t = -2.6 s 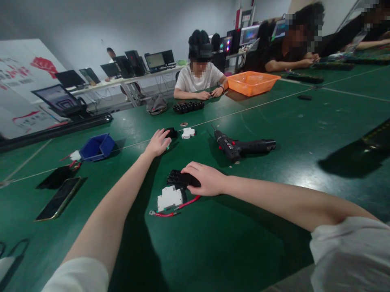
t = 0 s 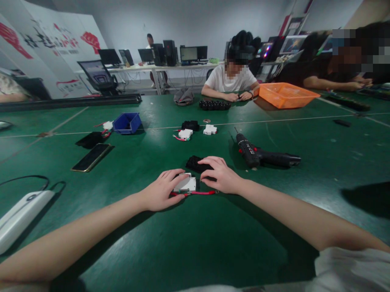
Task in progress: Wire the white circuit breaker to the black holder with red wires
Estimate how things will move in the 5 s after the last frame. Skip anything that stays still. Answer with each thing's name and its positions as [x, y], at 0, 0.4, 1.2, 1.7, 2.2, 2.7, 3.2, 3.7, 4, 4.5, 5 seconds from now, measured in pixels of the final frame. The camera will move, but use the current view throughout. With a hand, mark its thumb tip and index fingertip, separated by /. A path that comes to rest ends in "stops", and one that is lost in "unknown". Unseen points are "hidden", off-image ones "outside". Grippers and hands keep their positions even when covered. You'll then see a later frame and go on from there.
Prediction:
short red wire: [204, 193] [204, 193] [204, 193] [200, 193] [203, 192] [201, 179] [201, 177] [201, 179] stops
left hand: [183, 196]/[190, 176] [183, 196]/[190, 177] [184, 196]/[191, 177] [183, 196]/[189, 176] [175, 178]/[179, 166] [184, 190]/[182, 175] [182, 189]/[179, 171] [182, 186]/[183, 175] [183, 186]/[184, 179] stops
right hand: [204, 180]/[202, 181] [209, 167]/[209, 168] [214, 166]/[211, 162] [207, 187]/[207, 186] [204, 194]/[206, 193] [205, 180]/[205, 180] stops

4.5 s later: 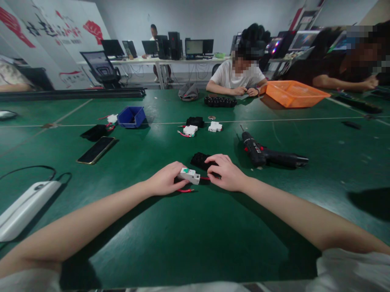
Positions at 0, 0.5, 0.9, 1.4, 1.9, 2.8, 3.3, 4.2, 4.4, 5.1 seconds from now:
short red wire: [185, 191] [185, 191] [185, 191] [185, 191] [185, 191] [178, 177] [165, 146] [168, 163] [169, 163] [169, 167]
left hand: [188, 182]/[190, 175] [188, 181]/[190, 175] [186, 180]/[190, 176] [186, 180]/[190, 172] [187, 196]/[193, 168] [174, 180]/[184, 170] [167, 155]/[168, 155] [174, 163]/[173, 165] [173, 167]/[167, 167] [168, 178]/[157, 169]
right hand: [210, 175]/[211, 177] [210, 175]/[211, 177] [210, 175]/[211, 177] [211, 175]/[210, 175] [210, 173]/[210, 172] [203, 198]/[193, 189] stops

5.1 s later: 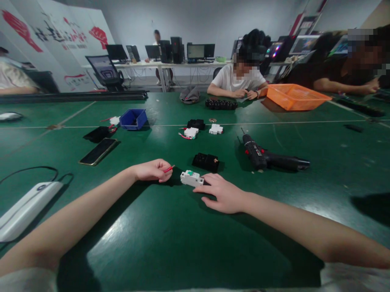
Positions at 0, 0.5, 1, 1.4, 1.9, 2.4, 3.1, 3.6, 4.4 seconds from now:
short red wire: [168, 170] [169, 170] [169, 173] [170, 173] [177, 172] [171, 168] [168, 184] [172, 184] [175, 183]
left hand: [168, 181]/[157, 171] [168, 180]/[158, 171] [165, 182]/[160, 172] [165, 183]/[162, 172] [176, 174]/[178, 170] [175, 168]/[173, 170] [172, 184]/[170, 195] [175, 183]/[172, 191] [175, 181]/[178, 189]
right hand: [203, 200]/[193, 193] [203, 200]/[193, 193] [203, 200]/[193, 193] [203, 200]/[193, 193] [203, 199]/[192, 191] [210, 182]/[202, 180] [213, 171]/[200, 175] [211, 174]/[199, 174] [209, 177]/[196, 175]

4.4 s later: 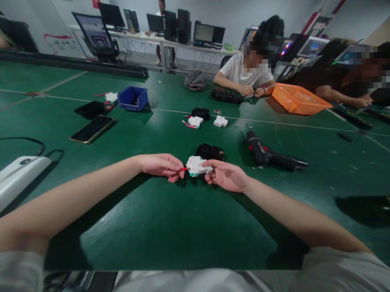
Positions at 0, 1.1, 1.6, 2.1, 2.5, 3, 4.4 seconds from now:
short red wire: [183, 170] [181, 169] [179, 169] [182, 169] [182, 168] [182, 167] [183, 178]
left hand: [181, 168]/[184, 176] [179, 168]/[187, 170] [181, 168]/[184, 172] [181, 168]/[182, 169] [181, 168]/[183, 169] [182, 168]/[184, 170] [185, 181]/[186, 181]
right hand: [217, 167]/[203, 164] [218, 166]/[206, 163] [217, 166]/[205, 164] [217, 167]/[206, 165] [217, 167]/[205, 164] [218, 165]/[203, 161] [212, 192]/[199, 182]

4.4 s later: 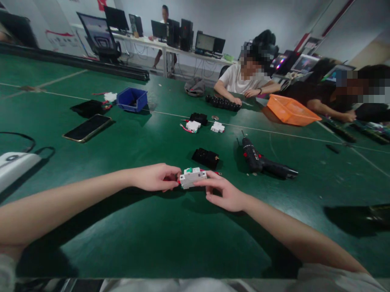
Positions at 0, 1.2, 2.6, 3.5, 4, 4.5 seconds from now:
black cordless drill: [262, 164] [255, 159] [255, 162] [261, 195] [243, 185] [250, 186]
left hand: [180, 185]/[181, 184] [182, 179]/[188, 174] [179, 176]/[186, 172] stops
right hand: [206, 196]/[194, 186] [261, 173]/[254, 149] [250, 167]/[264, 146] [235, 206]/[234, 215] [213, 194]/[225, 214] unknown

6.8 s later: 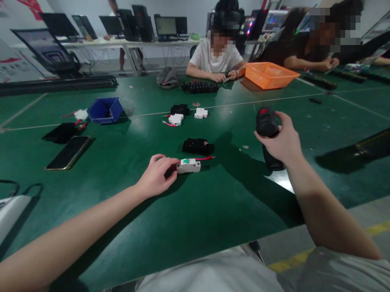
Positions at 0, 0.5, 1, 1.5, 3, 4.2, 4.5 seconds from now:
short red wire: [204, 159] [204, 159] [204, 159] [203, 159] [213, 167] [215, 171] [215, 170]
black cordless drill: [269, 133] [246, 141] [245, 139] [254, 142] stops
right hand: [257, 132]/[276, 114] [243, 152]/[248, 131] [248, 147]/[249, 132] [215, 166]/[210, 162] [218, 170]/[217, 170] [218, 176]/[217, 174] [218, 175]/[217, 173]

